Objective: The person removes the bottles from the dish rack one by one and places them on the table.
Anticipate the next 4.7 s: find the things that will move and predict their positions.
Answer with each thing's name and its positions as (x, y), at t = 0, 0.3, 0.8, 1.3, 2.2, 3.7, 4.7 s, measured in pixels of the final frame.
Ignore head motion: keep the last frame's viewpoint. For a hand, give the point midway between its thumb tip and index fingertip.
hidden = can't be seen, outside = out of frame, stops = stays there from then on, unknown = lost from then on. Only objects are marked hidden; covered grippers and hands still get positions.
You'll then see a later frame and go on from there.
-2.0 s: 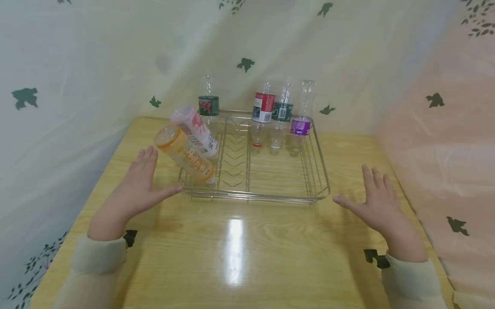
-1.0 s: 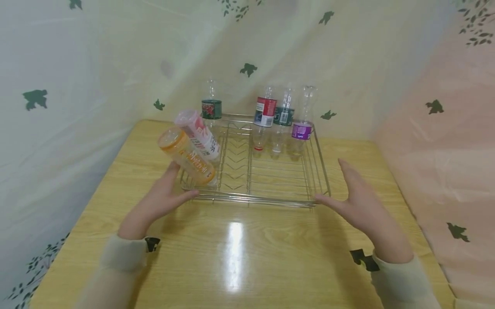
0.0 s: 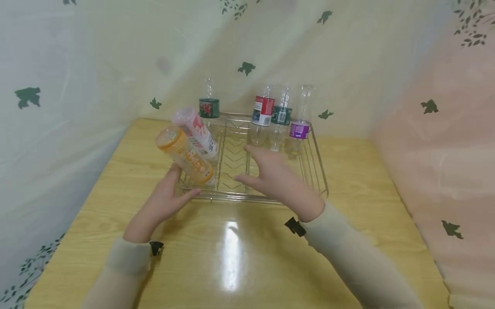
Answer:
orange-label plastic bottle: (186, 155) (186, 155) (186, 155) (185, 154) (183, 153) (230, 137) (255, 150)
right hand: (239, 160) (219, 162) (201, 163) (195, 164) (191, 165) (229, 153) (260, 161)

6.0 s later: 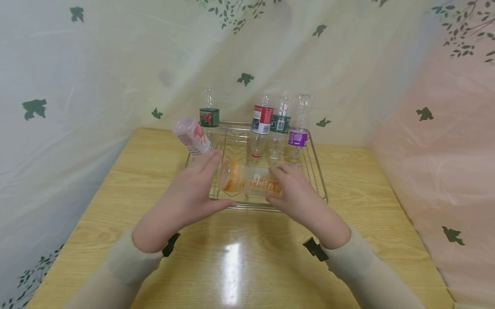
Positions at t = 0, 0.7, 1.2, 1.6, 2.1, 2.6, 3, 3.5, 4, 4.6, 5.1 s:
orange-label plastic bottle: (254, 180) (250, 189) (249, 192) (248, 193) (241, 183) (224, 176) (212, 167) (193, 158) (163, 150) (149, 150) (150, 152)
left hand: (229, 179) (240, 188) (241, 195) (237, 196) (228, 191) (214, 181) (202, 176) (184, 168) (160, 161) (152, 161) (154, 159)
right hand: (268, 185) (263, 191) (257, 194) (255, 193) (262, 180) (284, 176) (298, 179) (310, 184) (314, 186) (313, 187) unknown

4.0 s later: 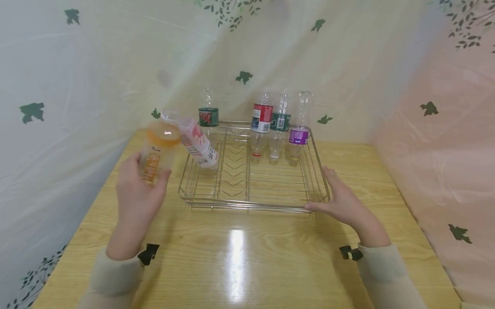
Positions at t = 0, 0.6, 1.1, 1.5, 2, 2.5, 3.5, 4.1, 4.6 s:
orange-label plastic bottle: (159, 151) (146, 151) (148, 153) (151, 155) (157, 158) stops
left hand: (158, 162) (151, 162) (153, 160) (157, 162) (161, 165) (162, 165) (150, 145) (155, 137) (177, 139)

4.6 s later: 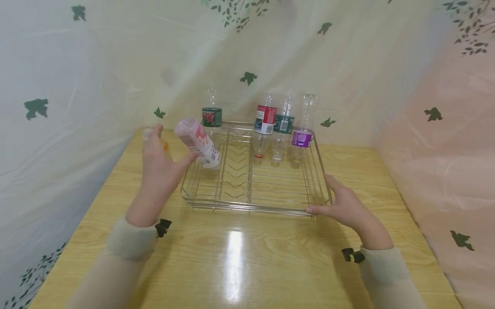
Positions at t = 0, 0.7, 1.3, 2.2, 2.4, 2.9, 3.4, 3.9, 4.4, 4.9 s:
pink and white label bottle: (200, 144) (200, 144) (200, 144) (200, 142) (200, 142) (203, 138) (211, 137) (223, 145) (231, 152) (239, 158)
left hand: (181, 138) (193, 148) (197, 148) (203, 141) (202, 142) (204, 141) (212, 145) (219, 150) (226, 157) (233, 161)

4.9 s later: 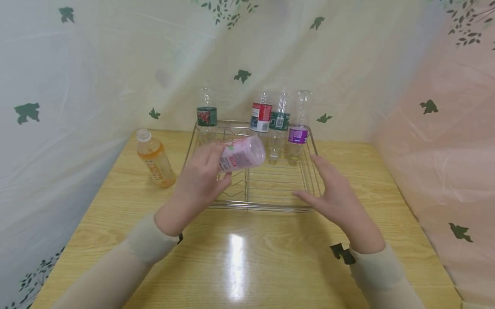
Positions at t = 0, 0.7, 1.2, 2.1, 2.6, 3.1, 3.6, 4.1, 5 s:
pink and white label bottle: (234, 157) (237, 166) (240, 175) (245, 178) (256, 171) (273, 163) (289, 157) (309, 149) (340, 143)
left hand: (228, 160) (237, 167) (246, 171) (251, 174) (246, 176) (229, 173) (209, 171) (201, 176) (196, 179)
right hand: (303, 173) (277, 175) (261, 179) (264, 182) (277, 178) (292, 174) (307, 170) (325, 165) (344, 159)

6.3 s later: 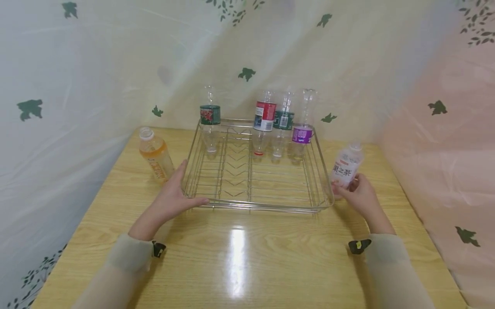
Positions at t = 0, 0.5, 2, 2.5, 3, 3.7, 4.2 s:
right hand: (341, 181) (338, 182) (362, 150) (343, 146) (316, 145) (295, 138) (279, 134)

